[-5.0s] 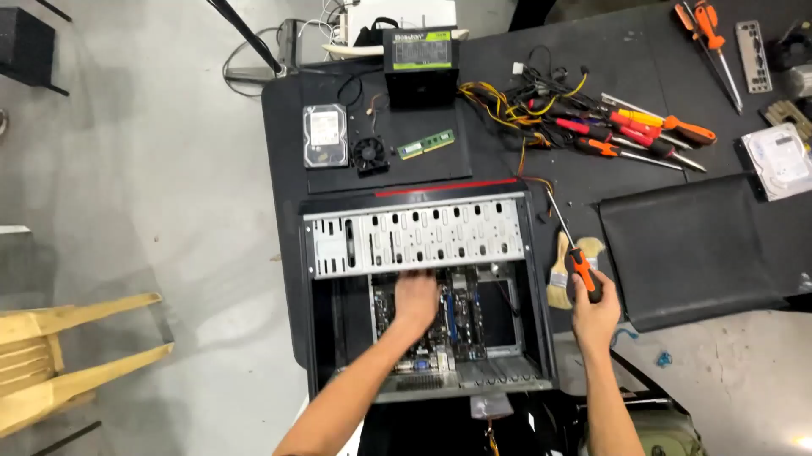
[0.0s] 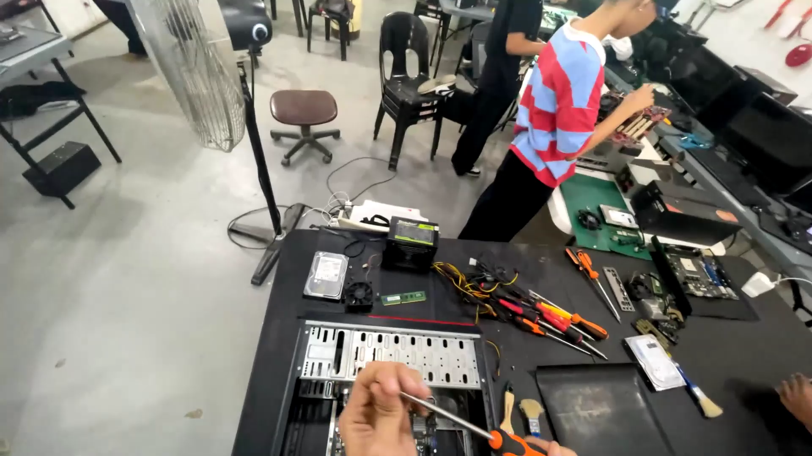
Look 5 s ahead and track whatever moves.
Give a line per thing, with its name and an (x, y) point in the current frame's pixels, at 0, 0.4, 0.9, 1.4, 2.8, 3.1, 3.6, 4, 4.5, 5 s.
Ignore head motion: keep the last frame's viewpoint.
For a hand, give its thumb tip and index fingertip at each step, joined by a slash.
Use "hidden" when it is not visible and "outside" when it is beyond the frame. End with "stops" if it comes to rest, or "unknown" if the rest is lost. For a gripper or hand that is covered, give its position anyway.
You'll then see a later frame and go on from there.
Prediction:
orange and black screwdriver: (482, 434) (484, 430) (499, 400) (511, 395) (361, 444) (356, 444) (349, 445) outside outside outside
small metal screw: hidden hidden (402, 315) (425, 308) hidden hidden hidden hidden hidden hidden
left hand: (385, 378)/(403, 390) (409, 354)/(429, 376) (404, 323)/(430, 317) (417, 340)/(438, 317) outside outside outside outside outside outside
right hand: (536, 427)/(513, 413) (542, 405)/(528, 413) (550, 443)/(518, 432) (560, 437)/(532, 417) (380, 442)/(376, 426) (375, 442)/(370, 426) (364, 448)/(360, 429) outside outside outside

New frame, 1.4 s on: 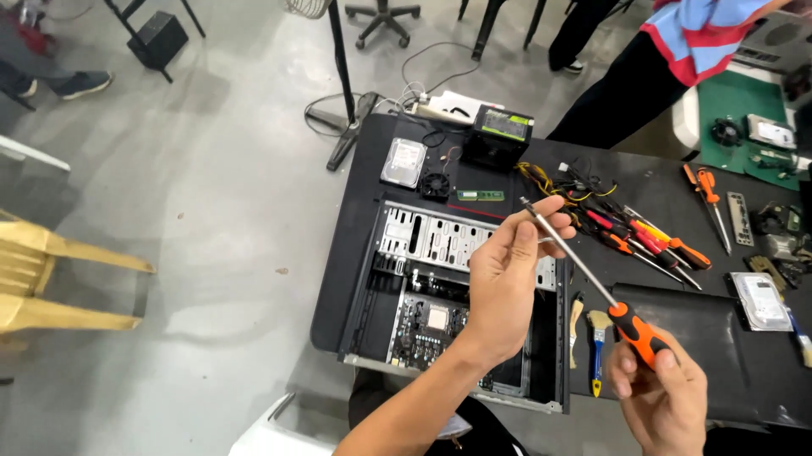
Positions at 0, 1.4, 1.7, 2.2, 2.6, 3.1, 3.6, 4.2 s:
orange and black screwdriver: (609, 301) (436, 319) (431, 318) (424, 318) (391, 337) stops
left hand: (529, 224)/(556, 204) (336, 342)/(336, 328) (335, 343)/(337, 329) (337, 343)/(337, 329) (388, 347)/(396, 332) (392, 350)/(399, 345) (396, 344)/(402, 335) (409, 356)/(405, 336)
right hand: (664, 350)/(628, 327) (455, 321)/(451, 307) (449, 320)/(444, 307) (438, 323)/(435, 307) (380, 354)/(412, 328) (401, 356)/(409, 334) (399, 360)/(401, 334) (394, 354)/(415, 333)

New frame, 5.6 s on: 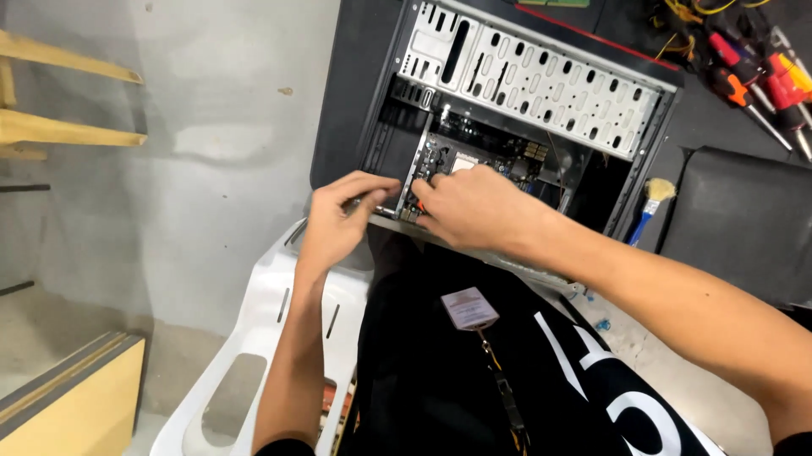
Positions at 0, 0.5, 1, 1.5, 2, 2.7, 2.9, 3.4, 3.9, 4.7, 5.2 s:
orange and black screwdriver: (420, 204) (436, 203) (421, 211) (427, 210) (418, 195) (401, 181) (405, 182) (407, 190) (408, 201) (413, 198) (409, 206)
left hand: (385, 191)/(400, 184) (296, 166)/(308, 159) (359, 160)/(367, 155) (359, 158)/(365, 155) (360, 158)/(364, 155) (359, 156)/(364, 154) (359, 154)/(363, 154) (362, 156)/(362, 156) (363, 157)/(363, 157) (400, 208)/(414, 194) (401, 207)/(408, 206)
right hand: (422, 223)/(430, 193) (451, 228)/(450, 195) (434, 237)/(441, 206) (435, 230)/(446, 209) (421, 210)/(436, 194) (403, 194)/(409, 176) (403, 197)/(411, 181) (406, 205)/(413, 186) (415, 217)/(411, 198) (407, 212)/(417, 190) (410, 225)/(413, 202)

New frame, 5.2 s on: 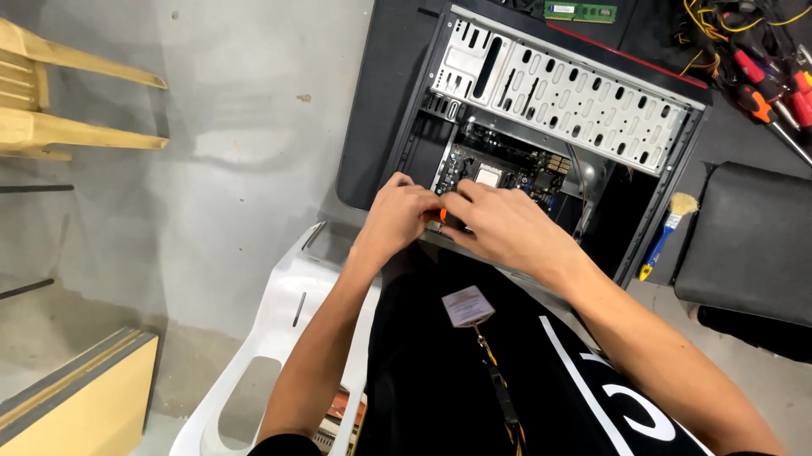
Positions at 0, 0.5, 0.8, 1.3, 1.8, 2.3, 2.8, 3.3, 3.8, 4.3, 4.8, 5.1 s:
orange and black screwdriver: (443, 214) (446, 220) (445, 238) (456, 233) (465, 244) (447, 233) (444, 227) (436, 214) (621, 254) (648, 211) (650, 203) (658, 199)
left hand: (431, 214)/(439, 213) (439, 236)/(455, 219) (446, 231)/(441, 227) (449, 211)/(444, 226) (476, 260)/(454, 234) (456, 214)/(442, 230) (452, 214)/(445, 225) (447, 226)/(449, 225) (430, 194)/(440, 193) (440, 170)/(424, 174) (456, 175)/(432, 173) (457, 172)/(434, 169)
right hand: (448, 233)/(451, 211) (437, 230)/(466, 218) (462, 232)/(468, 231) (483, 241)/(479, 247) (470, 274)/(496, 264) (446, 246)/(471, 265) (444, 255)/(464, 237) (433, 235)/(449, 251) (656, 294)/(648, 265) (632, 230)/(649, 227) (641, 226)/(664, 215) (608, 203)/(607, 194)

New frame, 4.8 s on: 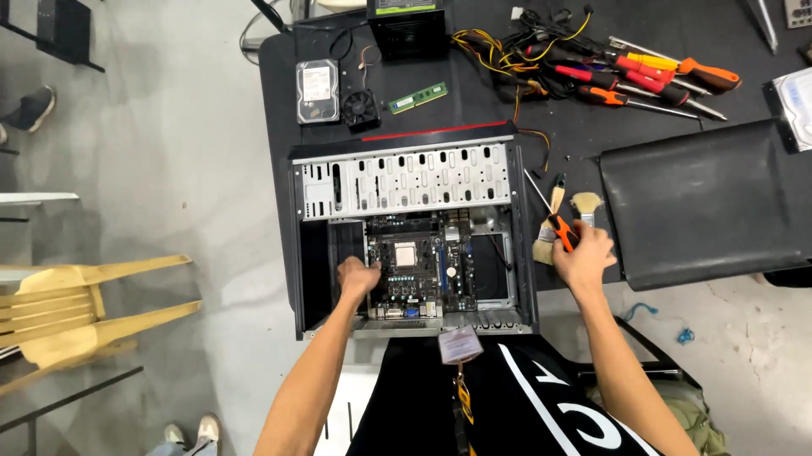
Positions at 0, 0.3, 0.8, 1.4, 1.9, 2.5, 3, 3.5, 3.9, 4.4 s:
small metal screw: hidden hidden hidden hidden hidden hidden hidden (541, 115) (520, 158) (473, 253)
left hand: (376, 266)/(361, 270) (372, 265)/(358, 268) (377, 266)/(369, 268) (370, 264)/(366, 269) (370, 263)/(363, 266) (445, 240)/(433, 224) (442, 241)/(431, 222) (424, 260)/(405, 245) (435, 230)/(436, 224) (472, 252)/(479, 256)
right hand: (559, 244)/(575, 226) (470, 254)/(463, 248) (464, 261)/(474, 259) (459, 258)/(474, 251) (459, 260)/(472, 254) (495, 258)/(537, 231) (498, 270)/(519, 234) (540, 117)/(541, 113) (542, 140)/(543, 129) (480, 257)/(480, 225)

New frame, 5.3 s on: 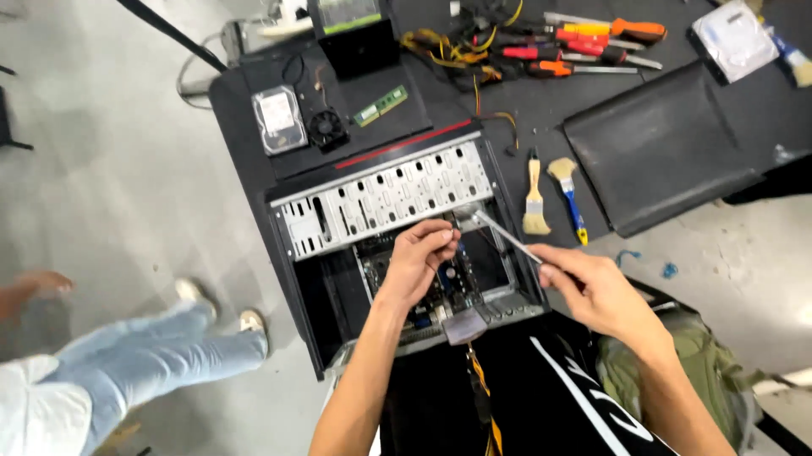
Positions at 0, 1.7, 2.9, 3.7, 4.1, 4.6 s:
orange and black screwdriver: (538, 260) (492, 297) (507, 235) (496, 228) (492, 228) (475, 225)
left hand: (450, 234)/(451, 224) (447, 252)/(454, 256) (456, 219)/(466, 227) (447, 239)/(440, 229) (448, 240)/(441, 230) (451, 235)/(449, 222)
right hand: (546, 272)/(529, 251) (512, 299)/(497, 283) (520, 253)/(518, 226) (507, 240)/(500, 216) (503, 239)/(495, 215) (479, 234)/(472, 212)

